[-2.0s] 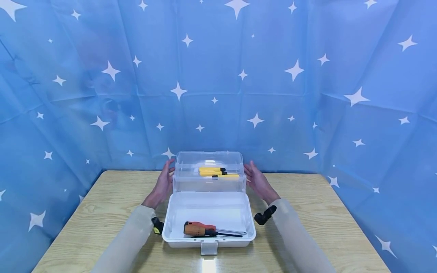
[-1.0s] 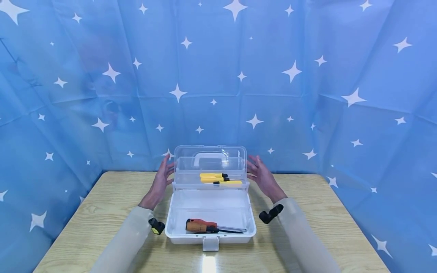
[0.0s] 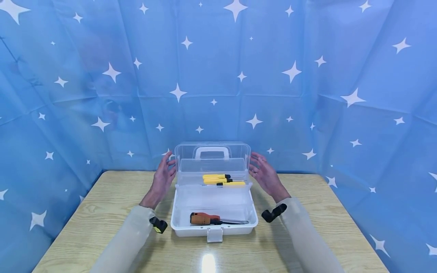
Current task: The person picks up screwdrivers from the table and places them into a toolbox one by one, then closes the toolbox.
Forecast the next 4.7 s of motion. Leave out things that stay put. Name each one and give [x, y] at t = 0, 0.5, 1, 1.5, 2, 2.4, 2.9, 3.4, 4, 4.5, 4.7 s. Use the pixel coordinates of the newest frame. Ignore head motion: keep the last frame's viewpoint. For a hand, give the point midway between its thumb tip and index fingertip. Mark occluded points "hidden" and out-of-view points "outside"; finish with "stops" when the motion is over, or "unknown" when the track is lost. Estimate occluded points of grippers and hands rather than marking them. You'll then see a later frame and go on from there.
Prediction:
left hand: [173, 154] [175, 153] [175, 156] [175, 161] [175, 165] [175, 169] [175, 174] [175, 178] [175, 182] stops
right hand: [260, 155] [265, 156] [268, 161] [269, 164] [269, 165] [271, 170] [270, 177] [270, 180] [271, 185] stops

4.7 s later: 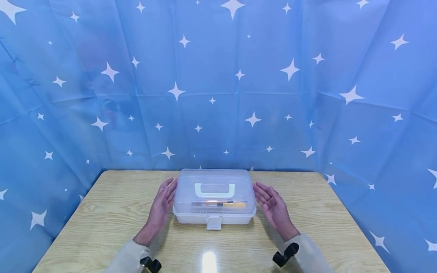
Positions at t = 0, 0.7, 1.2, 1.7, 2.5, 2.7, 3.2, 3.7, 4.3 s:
left hand: [174, 182] [185, 178] [199, 174] [215, 177] [218, 181] stops
right hand: [270, 186] [259, 182] [239, 184] [219, 190] [218, 202] [218, 206] [219, 210] [220, 210] [218, 216]

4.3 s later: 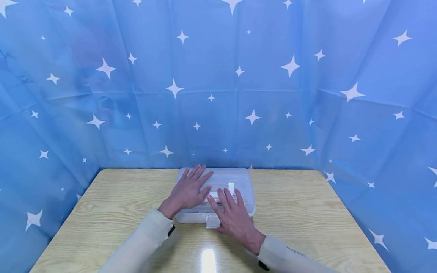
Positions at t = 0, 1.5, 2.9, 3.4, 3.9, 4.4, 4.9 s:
right hand: [218, 215] [217, 227] [216, 228] [217, 224] [215, 221] stops

